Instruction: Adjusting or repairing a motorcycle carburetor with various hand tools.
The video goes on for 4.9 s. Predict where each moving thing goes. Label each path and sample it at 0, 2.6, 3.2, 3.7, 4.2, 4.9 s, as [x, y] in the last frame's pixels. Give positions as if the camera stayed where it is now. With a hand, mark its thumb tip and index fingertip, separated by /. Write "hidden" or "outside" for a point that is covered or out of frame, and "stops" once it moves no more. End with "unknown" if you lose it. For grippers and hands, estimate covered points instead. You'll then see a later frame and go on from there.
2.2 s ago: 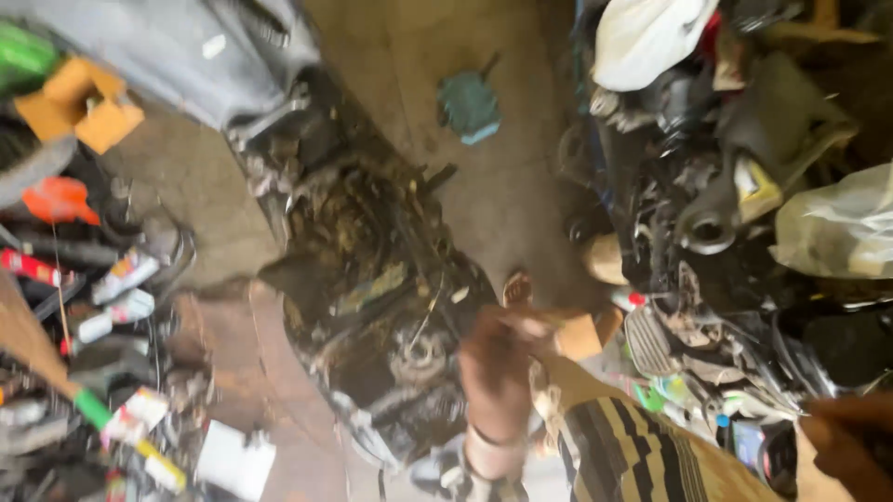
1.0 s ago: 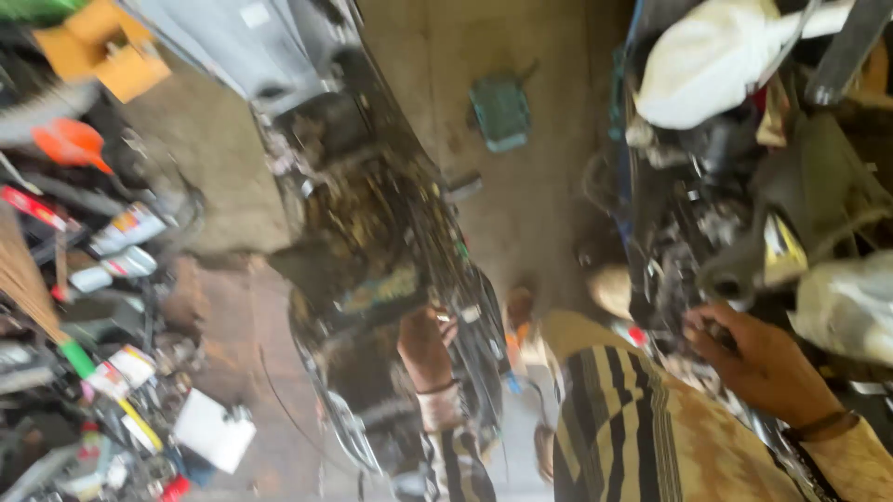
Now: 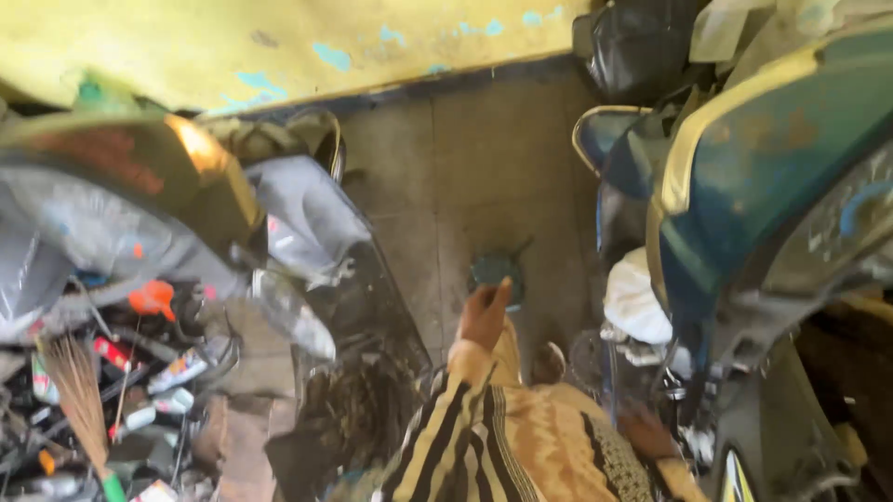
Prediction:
teal socket set case: [495, 276] [495, 276] [501, 280] [502, 292] [505, 284] [515, 277]
ratchet wrench with black handle: hidden [461, 254] hidden hidden hidden [461, 235]
left hand: [507, 287]/[507, 299] [501, 205]/[510, 206] [522, 226]/[532, 229] unknown
right hand: [622, 416]/[621, 404] [462, 246]/[457, 253] [504, 274]/[476, 290] [499, 281]/[474, 293] [513, 271]/[500, 294] [538, 245]/[538, 255]

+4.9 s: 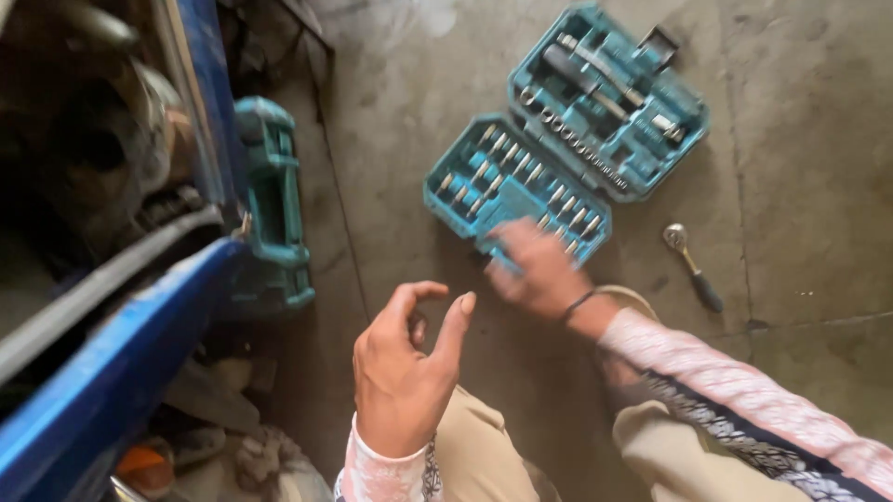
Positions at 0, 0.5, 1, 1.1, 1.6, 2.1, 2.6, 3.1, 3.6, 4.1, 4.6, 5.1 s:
teal socket set case: [565, 146] [555, 172] [541, 189] [546, 194] [529, 214] stops
chrome bit socket: hidden hidden hidden hidden [412, 316] [420, 303] [427, 305] [417, 293] [408, 290] [418, 295] hidden hidden
left hand: [465, 300]/[438, 296] [462, 306]/[438, 295] [466, 301]/[442, 292] [465, 298]/[442, 290] [463, 303]/[443, 292] [434, 314]/[433, 278] [442, 318]/[427, 276] [418, 302]/[420, 271] [408, 294]/[416, 271] [414, 302]/[421, 275] [420, 307]/[428, 279] [425, 310]/[432, 283]
right hand: [497, 265]/[495, 232] [615, 191]/[651, 184] [559, 245]/[575, 244] [549, 251]/[566, 252] [537, 260]/[549, 258] [537, 256]/[550, 240] [539, 250]/[547, 234] [542, 232]/[549, 235] [541, 233]/[549, 235] [545, 234]/[553, 235] [542, 233]/[552, 235] [538, 238]/[552, 237]

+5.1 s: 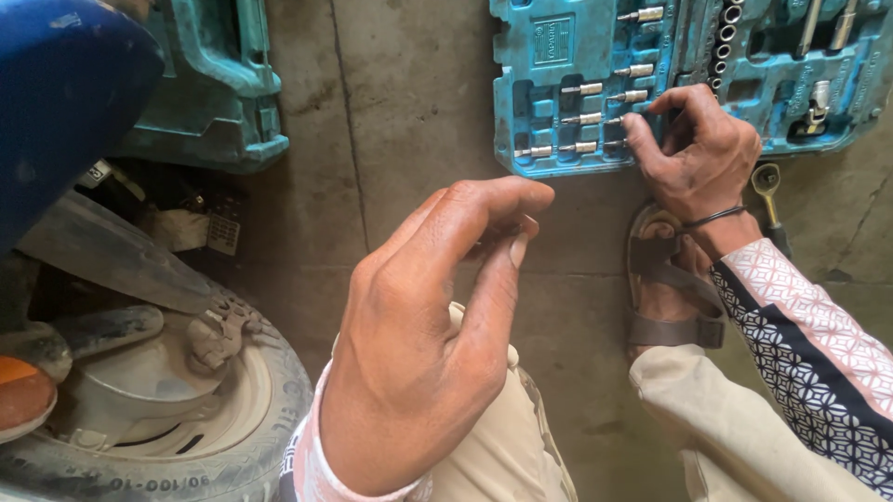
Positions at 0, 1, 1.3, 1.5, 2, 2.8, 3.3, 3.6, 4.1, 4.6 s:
chrome bit socket: hidden hidden hidden hidden hidden [507, 227] [504, 234] [497, 244] hidden hidden
left hand: [508, 247]/[534, 194] [508, 242]/[529, 192] [505, 240]/[526, 188] [499, 239]/[522, 185] [499, 231]/[529, 184] [527, 241]/[529, 171] [527, 247]/[531, 180] [522, 247]/[527, 176] [521, 262]/[550, 200] [523, 240]/[533, 179]
right hand: [637, 118]/[658, 120] [625, 128]/[662, 125] [625, 131]/[657, 125] [629, 128]/[659, 125] [653, 111]/[663, 112] [667, 104]/[678, 99] [664, 117]/[672, 114] stops

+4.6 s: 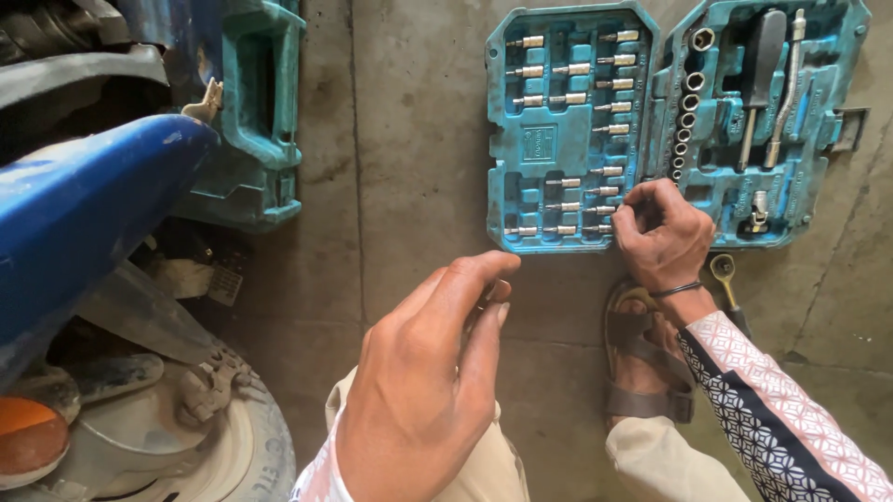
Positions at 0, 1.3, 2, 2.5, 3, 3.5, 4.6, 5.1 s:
chrome bit socket: hidden hidden hidden hidden [472, 317] [464, 312] [476, 299] [512, 294]
chrome bit socket: [601, 209] [601, 209] [601, 209] [601, 209] [601, 209] [601, 209] [609, 206] [677, 216]
left hand: [497, 311]/[507, 261] [507, 328]/[515, 300] [507, 325]/[515, 292] [500, 328]/[511, 295] [494, 327]/[505, 293] [487, 321]/[498, 287] [501, 303]/[512, 270] [541, 295]/[549, 264]
right hand: [625, 202]/[632, 201] [624, 201]/[631, 200] [624, 201]/[631, 201] [620, 203]/[627, 196] [609, 199]/[615, 169] [605, 197]/[607, 183] [613, 214]/[618, 200] [702, 197]/[692, 193]

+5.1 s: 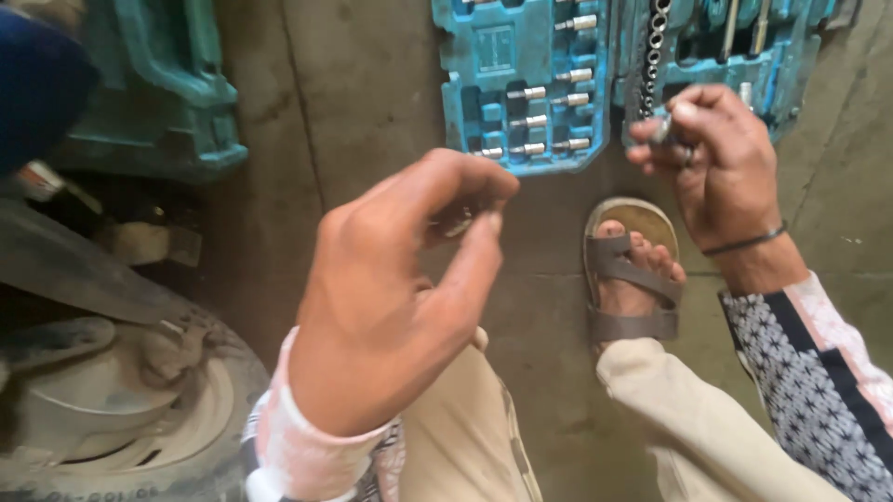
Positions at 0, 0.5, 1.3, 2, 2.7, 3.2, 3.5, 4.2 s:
chrome bit socket: [458, 222] [465, 210] [430, 207] [419, 199] [399, 195] [429, 182] [442, 155] [451, 168]
chrome bit socket: [661, 131] hidden hidden [573, 123] [573, 126] [571, 123] [570, 112] [570, 112]
left hand: [490, 220]/[498, 183] [499, 204]/[507, 174] [455, 201]/[462, 166] [439, 196]/[449, 159] [419, 189]/[427, 156] [443, 192]/[448, 146] [445, 170]/[449, 116] [454, 176]/[472, 133]
right hand: [688, 106]/[678, 103] [587, 136]/[585, 127] [581, 129]/[587, 118] [573, 128]/[595, 105] [590, 117]/[603, 100] [591, 122]/[599, 107] [590, 160]/[579, 128] [515, 173]/[522, 150]

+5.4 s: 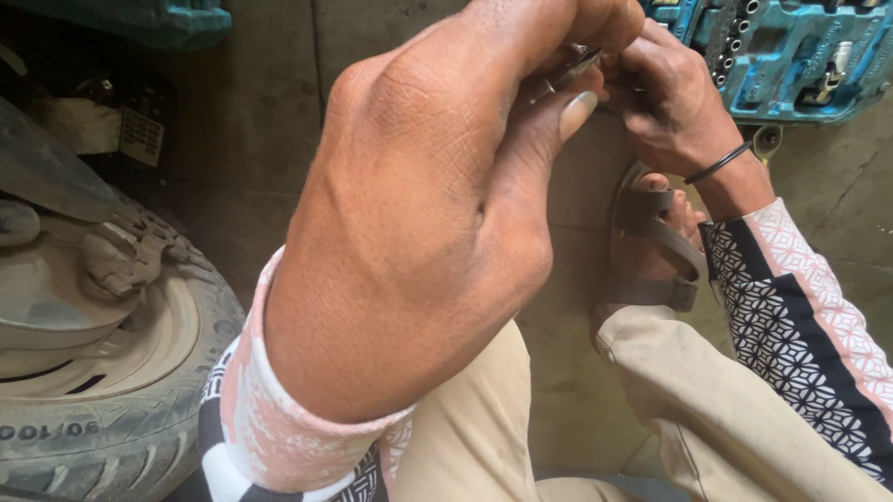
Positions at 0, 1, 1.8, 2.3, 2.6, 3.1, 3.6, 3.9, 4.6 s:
chrome bit socket: [565, 74] [578, 72] [585, 56] [586, 144] [586, 178] [587, 220] [571, 177] [597, 178] outside
left hand: [489, 126]/[526, 86] [518, 125]/[560, 78] [573, 76]/outside [601, 127]/[610, 94] [601, 174]/[599, 148] [608, 228]/[602, 210] [657, 199]/[600, 129] [650, 198]/[596, 118] [639, 211]/[591, 122]
right hand: [605, 89]/[608, 72] [608, 77]/[615, 62] [615, 107]/[627, 98] [617, 115]/[623, 99] [611, 139]/[621, 110] [580, 259]/[558, 218] [585, 200]/[580, 176] [601, 194]/[606, 173] outside

